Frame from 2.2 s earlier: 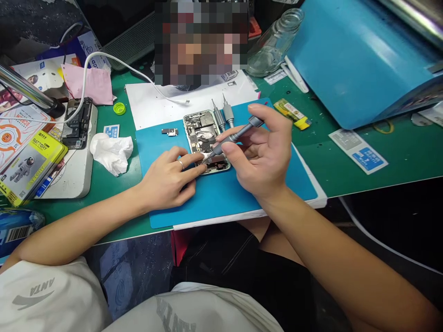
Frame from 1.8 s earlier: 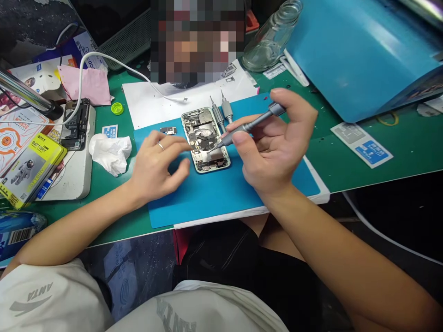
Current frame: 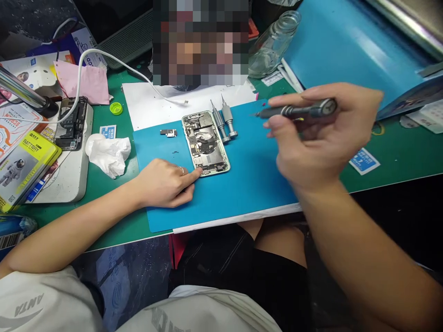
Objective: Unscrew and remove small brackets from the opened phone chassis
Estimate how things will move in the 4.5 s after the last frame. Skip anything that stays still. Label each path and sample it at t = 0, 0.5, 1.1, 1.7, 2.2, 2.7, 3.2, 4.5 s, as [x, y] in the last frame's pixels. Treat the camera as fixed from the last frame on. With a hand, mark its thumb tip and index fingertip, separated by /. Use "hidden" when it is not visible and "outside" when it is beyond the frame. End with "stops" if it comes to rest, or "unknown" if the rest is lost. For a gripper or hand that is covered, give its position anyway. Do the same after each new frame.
gray precision screwdriver: [296, 111] [234, 113] stops
dark gray precision screwdriver: [219, 121] [219, 121] [219, 121] [219, 121] [222, 121] [294, 141] [278, 149] [229, 129]
right hand: [275, 119]/[305, 84] [252, 128]/[232, 119] [239, 136]/[228, 134] [232, 142]/[223, 134] [230, 144]/[223, 140] [315, 142]/[303, 135] [263, 154]/[276, 129] [216, 143]/[235, 112]

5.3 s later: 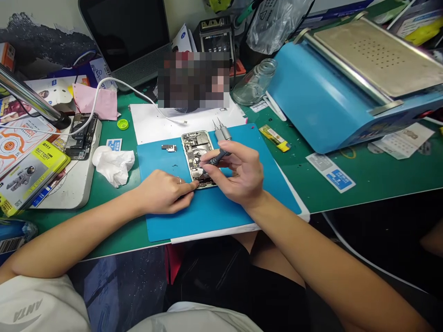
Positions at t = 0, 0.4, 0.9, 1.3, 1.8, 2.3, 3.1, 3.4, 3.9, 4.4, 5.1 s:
dark gray precision screwdriver: [215, 160] [213, 163] [211, 164] [210, 167] [210, 166] [212, 163] [214, 163] [216, 163] [214, 165] [214, 163] [211, 160]
right hand: [204, 169]/[217, 148] [203, 171]/[215, 148] [202, 171]/[213, 157] [203, 171]/[210, 160] [205, 170]/[211, 157] [207, 169]/[213, 157] [209, 169]/[218, 153] [211, 169]/[221, 151] [204, 172]/[218, 157] stops

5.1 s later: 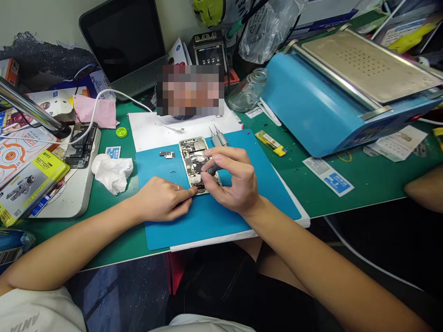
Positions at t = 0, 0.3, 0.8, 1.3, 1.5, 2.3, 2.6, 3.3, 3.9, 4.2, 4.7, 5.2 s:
dark gray precision screwdriver: [208, 166] [207, 167] [208, 167] [207, 167] [207, 169] [214, 164] [213, 164] [211, 172] [214, 166] [214, 164] [215, 158] [219, 156]
left hand: [190, 199]/[196, 193] [190, 199]/[195, 193] [189, 199]/[196, 193] [190, 200]/[196, 193] [190, 200]/[195, 194] [190, 200]/[196, 193] [191, 200]/[197, 192] [191, 199]/[196, 193] [191, 200]/[197, 193] [191, 200]/[197, 193] [192, 188]/[186, 180] [182, 186]/[179, 187]
right hand: [203, 174]/[213, 160] [201, 176]/[212, 160] [204, 175]/[215, 158] [203, 175]/[211, 160] [203, 176]/[210, 159] [206, 172]/[217, 149] [204, 172]/[212, 152] [207, 178]/[216, 162] [206, 174]/[219, 151] [208, 172]/[222, 149] [210, 166]/[225, 144] [213, 162]/[229, 141]

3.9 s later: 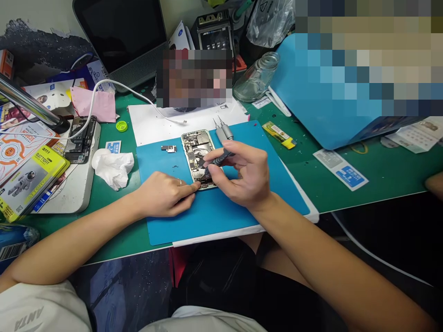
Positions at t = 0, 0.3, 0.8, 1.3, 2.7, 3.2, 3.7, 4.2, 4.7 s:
dark gray precision screwdriver: [217, 160] [218, 159] [219, 153] [223, 150] [228, 149] stops
left hand: [193, 196]/[199, 188] [193, 196]/[199, 189] [194, 184]/[188, 176] [184, 182]/[181, 183] [190, 181]/[187, 184] [186, 179]/[186, 176] [186, 180]/[182, 179] [175, 176]/[172, 176] [180, 162]/[180, 164]
right hand: [209, 169]/[224, 144] [211, 168]/[227, 142] [213, 161]/[230, 138] [216, 157]/[234, 134] [220, 154]/[236, 132] stops

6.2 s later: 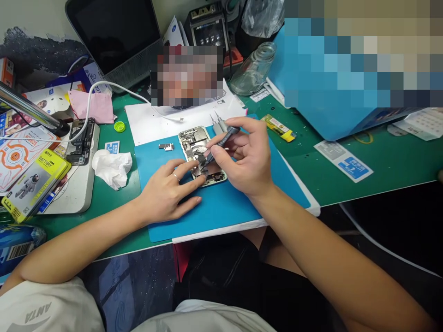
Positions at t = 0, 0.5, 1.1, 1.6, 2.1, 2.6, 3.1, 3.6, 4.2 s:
left hand: [198, 199]/[204, 179] [201, 207]/[206, 180] [201, 205]/[204, 179] [200, 204]/[203, 179] [200, 203]/[200, 181] [199, 200]/[199, 181] [198, 199]/[199, 183] [198, 200]/[201, 185] [181, 174]/[184, 168]
right hand: [211, 150]/[224, 128] [210, 151]/[225, 126] [210, 149]/[225, 126] [203, 152]/[213, 130] [203, 152]/[213, 130] [204, 151]/[213, 130] [207, 149]/[219, 127] stops

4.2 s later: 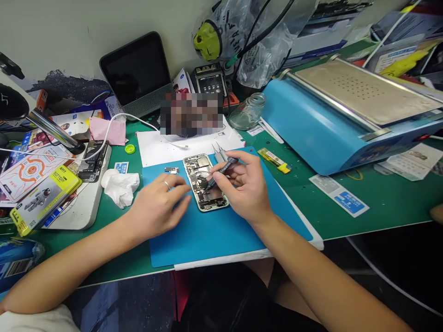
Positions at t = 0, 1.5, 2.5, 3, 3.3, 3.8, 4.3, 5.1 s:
left hand: [188, 197]/[191, 191] [162, 182]/[164, 179] unknown

